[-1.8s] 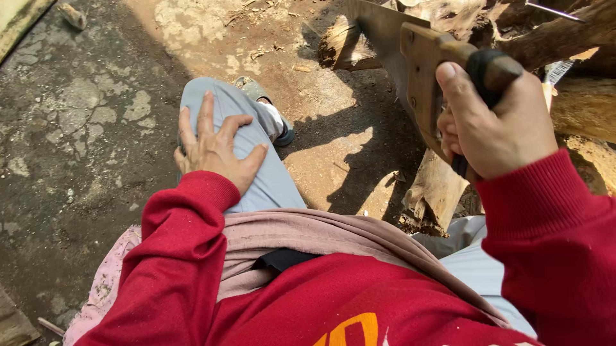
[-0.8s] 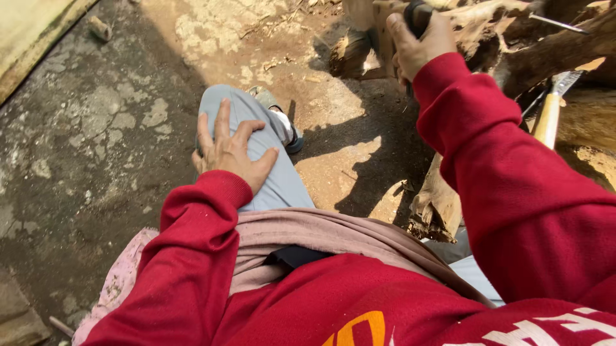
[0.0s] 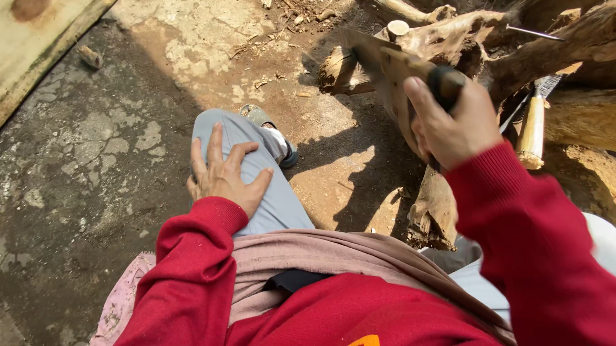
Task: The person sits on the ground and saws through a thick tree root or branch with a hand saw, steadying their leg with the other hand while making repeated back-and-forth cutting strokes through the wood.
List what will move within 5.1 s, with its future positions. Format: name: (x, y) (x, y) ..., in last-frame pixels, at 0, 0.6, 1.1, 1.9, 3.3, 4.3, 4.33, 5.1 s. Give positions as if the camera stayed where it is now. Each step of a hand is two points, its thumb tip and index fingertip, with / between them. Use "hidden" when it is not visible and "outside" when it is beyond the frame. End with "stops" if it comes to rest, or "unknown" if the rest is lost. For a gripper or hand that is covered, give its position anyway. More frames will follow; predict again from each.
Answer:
hand saw with wooden handle: (395, 82) (386, 78) (372, 62) (403, 130) (392, 92) (384, 85) (388, 88) (397, 97)
left hand: (269, 175)/(255, 149) (268, 178)/(255, 152) (269, 180)/(255, 152) (269, 181)/(256, 153) (268, 179)/(254, 153) (485, 213)/(451, 120) (490, 223)/(456, 124) (234, 144)/(180, 113)
right hand: (410, 86)/(411, 74) (395, 92)/(397, 78) (374, 87)/(378, 88) (413, 177)/(420, 186) (407, 123)/(412, 131) (392, 126)/(397, 120) (393, 132)/(399, 125) (415, 133)/(418, 140)

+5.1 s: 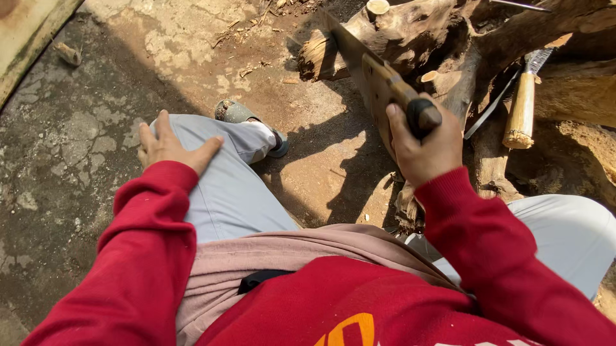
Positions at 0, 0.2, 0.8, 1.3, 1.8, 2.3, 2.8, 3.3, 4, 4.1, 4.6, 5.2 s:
hand saw with wooden handle: (374, 82) (350, 38) (351, 45) (354, 51) (368, 73) (381, 104) (383, 117) (372, 101) (381, 122) (378, 110) (382, 115) (382, 109)
left hand: (214, 137)/(157, 108) (219, 146)/(164, 114) (207, 145)/(157, 115) (208, 144)/(162, 111) (210, 141)/(170, 110) (212, 140)/(173, 107) (214, 138)/(178, 105) (214, 137)/(178, 105) (215, 140)/(180, 107) (212, 140)/(178, 107) (217, 138)/(181, 104) (217, 137)/(182, 103)
right hand: (394, 118)/(398, 125) (355, 60)/(365, 66) (360, 77)/(365, 73) (367, 81)/(372, 84) (381, 110)/(388, 114) (398, 150)/(402, 148) (396, 166)/(399, 161) (381, 145)/(384, 135) (394, 178)/(398, 174) (390, 157)/(394, 150) (396, 166)/(402, 151) (392, 150)/(396, 136)

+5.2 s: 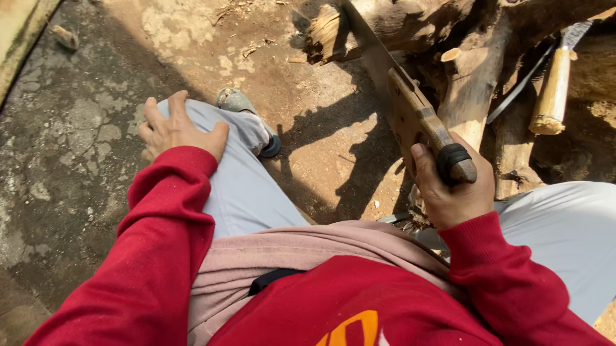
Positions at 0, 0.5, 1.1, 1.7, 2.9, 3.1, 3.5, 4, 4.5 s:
hand saw with wooden handle: (399, 98) (379, 67) (381, 75) (383, 78) (397, 108) (377, 69) (398, 110) (381, 86) (361, 42)
right hand: (411, 143)/(414, 127) (393, 116)/(402, 110) (394, 122)/(403, 128) (398, 130)/(407, 130) (410, 155)/(415, 139) (393, 116)/(398, 109) (411, 164)/(416, 143) (392, 138)/(398, 131) (370, 83)/(376, 82)

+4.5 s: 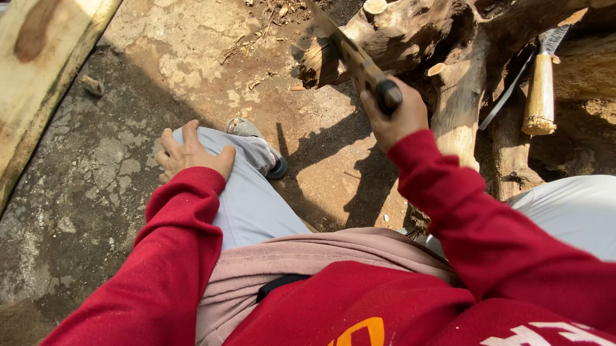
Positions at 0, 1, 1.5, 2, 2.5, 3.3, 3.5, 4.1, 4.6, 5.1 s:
hand saw with wooden handle: (351, 60) (363, 77) (386, 111) (387, 106) (370, 82) (350, 68) (370, 89) (356, 52) (344, 33) (340, 29)
right hand: (363, 96)/(369, 94) (380, 114)/(386, 112) (407, 161)/(412, 152) (405, 142)/(414, 146) (387, 120)/(397, 122) (356, 100)/(363, 118) (389, 110)/(391, 135) (370, 37)/(384, 76) outside/(357, 27) outside/(355, 24)

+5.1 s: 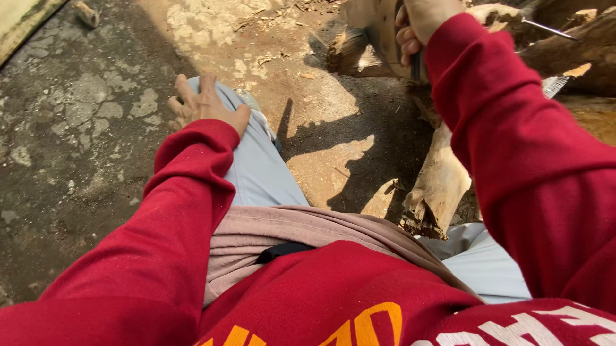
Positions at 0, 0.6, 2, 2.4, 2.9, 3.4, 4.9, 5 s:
hand saw with wooden handle: (385, 31) (388, 32) (413, 7) (393, 1) (389, 3) outside (405, 17) (422, 13)
right hand: outside/(400, 30) outside/(413, 18) outside outside outside outside outside outside

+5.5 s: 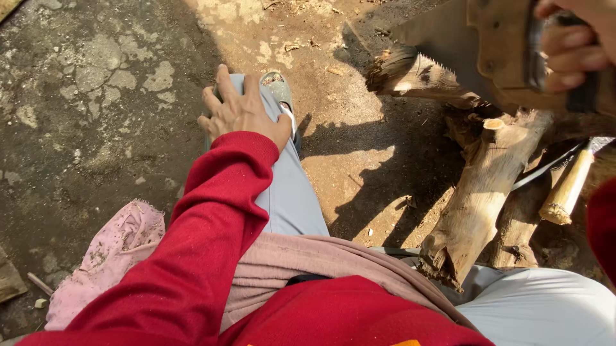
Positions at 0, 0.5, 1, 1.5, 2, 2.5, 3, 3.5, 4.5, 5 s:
hand saw with wooden handle: (479, 46) (459, 48) (462, 40) (431, 41) (428, 42) (452, 43) (438, 37) (433, 31) (440, 36) (440, 34)
right hand: outside/(526, 12) (521, 9)/(508, 36) outside/(513, 13) (453, 8)/(454, 24) (468, 2)/(467, 13) outside/(503, 16) (489, 2)/(486, 18) outside outside/(492, 9) outside

